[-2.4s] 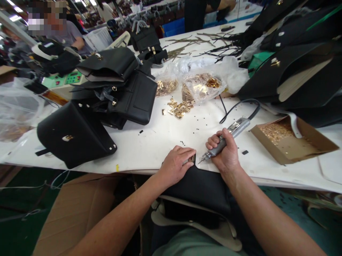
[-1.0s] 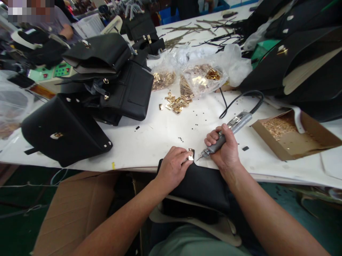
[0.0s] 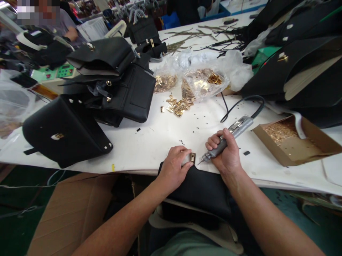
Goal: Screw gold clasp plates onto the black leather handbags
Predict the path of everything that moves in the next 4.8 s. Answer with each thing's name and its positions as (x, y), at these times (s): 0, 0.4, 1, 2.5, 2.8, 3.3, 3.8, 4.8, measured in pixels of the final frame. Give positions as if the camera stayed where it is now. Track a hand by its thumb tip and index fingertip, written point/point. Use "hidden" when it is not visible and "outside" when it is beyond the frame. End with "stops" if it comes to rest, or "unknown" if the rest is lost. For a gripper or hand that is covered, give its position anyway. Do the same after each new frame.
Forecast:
grey electric screwdriver: (229, 137) (227, 137) (225, 136) (202, 139) (217, 133) (273, 129) (302, 113) (261, 120)
black leather handbag: (196, 198) (195, 197) (196, 197) (195, 201) (194, 201) (192, 197) (193, 198) (187, 193)
left hand: (191, 163)/(193, 152) (192, 164)/(196, 154) (192, 163)/(196, 159) (191, 162)/(194, 157) (191, 163)/(195, 158) (190, 164)/(195, 156) (189, 166)/(197, 160) (189, 160)/(195, 153)
right hand: (224, 130)/(221, 137) (223, 130)/(220, 137) (220, 128)/(219, 138) (181, 151)/(187, 154) (194, 142)/(197, 146) (251, 125)/(251, 135) (274, 107)/(274, 124) (247, 116)/(246, 127)

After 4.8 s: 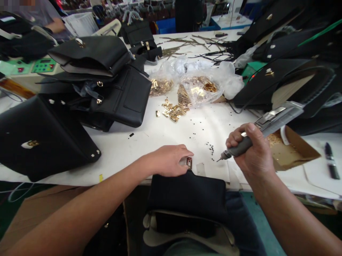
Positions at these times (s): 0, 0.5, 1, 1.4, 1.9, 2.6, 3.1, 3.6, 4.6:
grey electric screwdriver: (261, 130) (336, 115) (277, 115) (286, 117) (230, 142) (229, 144) (228, 145) (228, 144) (215, 132)
black leather handbag: (187, 205) (193, 195) (198, 193) (198, 196) (196, 209) (195, 209) (195, 209) (195, 209) (195, 206)
left hand: (188, 168)/(194, 161) (188, 174)/(193, 171) (194, 177)/(196, 168) (194, 176)/(197, 167) (196, 178)/(197, 169) (196, 176)/(196, 170) (195, 176)/(194, 173) stops
right hand: (248, 126)/(245, 135) (312, 103)/(300, 118) (259, 109)/(255, 119) (268, 107)/(263, 120) (220, 133)/(217, 143) (216, 137)/(217, 147) (214, 138)/(215, 149) (213, 139)/(215, 150) (199, 129)/(201, 139)

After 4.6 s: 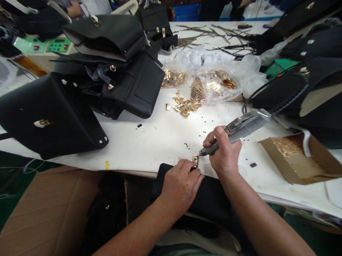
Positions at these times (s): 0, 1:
grey electric screwdriver: (234, 132) (217, 132)
right hand: (216, 127)/(216, 138) (195, 136)/(198, 145)

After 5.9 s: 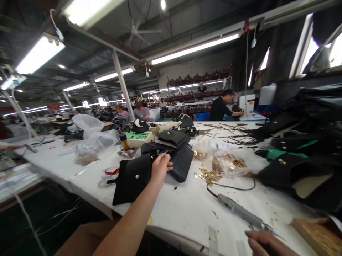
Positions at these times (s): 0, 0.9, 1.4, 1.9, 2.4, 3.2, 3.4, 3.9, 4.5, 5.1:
black leather handbag: (172, 138) (170, 129) outside outside outside outside outside outside outside outside
gold clasp plate: hidden hidden hidden hidden hidden hidden hidden hidden (230, 206) (236, 222)
left hand: (169, 152)/(168, 155) (161, 122)/(161, 128) outside outside outside (241, 244)/(236, 247) (237, 252)/outside (229, 243)/(231, 246) (231, 234)/(233, 238) (229, 231)/(233, 240)

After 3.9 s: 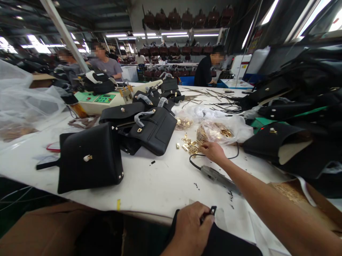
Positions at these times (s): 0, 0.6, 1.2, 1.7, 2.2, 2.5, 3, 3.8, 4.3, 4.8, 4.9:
black leather handbag: (222, 243) outside outside outside outside outside outside outside outside outside outside
gold clasp plate: hidden (219, 189) (221, 201) (219, 207) (225, 205) (226, 204) (221, 207) (221, 200) (221, 197) (226, 208) (224, 208)
left hand: (209, 218)/(211, 221) (213, 213)/(214, 214) (212, 211)/(214, 216) (213, 214)/(214, 215) (216, 220)/(215, 218) (216, 219)/(214, 217) (217, 217)/(215, 213) (217, 226)/(217, 222) (217, 223)/(216, 220) stops
right hand: (202, 148)/(201, 151) (222, 190)/(219, 190) (222, 209)/(218, 196) (223, 211)/(221, 206) (234, 219)/(227, 220) (233, 214)/(232, 214) (221, 215)/(223, 222) (211, 202)/(206, 201) (222, 201)/(222, 202) (235, 221)/(227, 218) (231, 219)/(226, 216)

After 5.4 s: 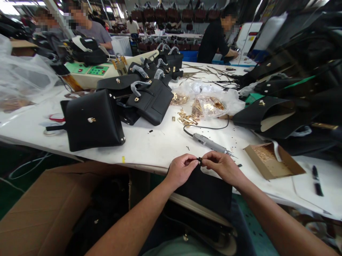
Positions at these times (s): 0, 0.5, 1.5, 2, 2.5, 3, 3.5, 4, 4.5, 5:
black leather handbag: (201, 198) (200, 199) (188, 182) (201, 200) (192, 204) (199, 198) stops

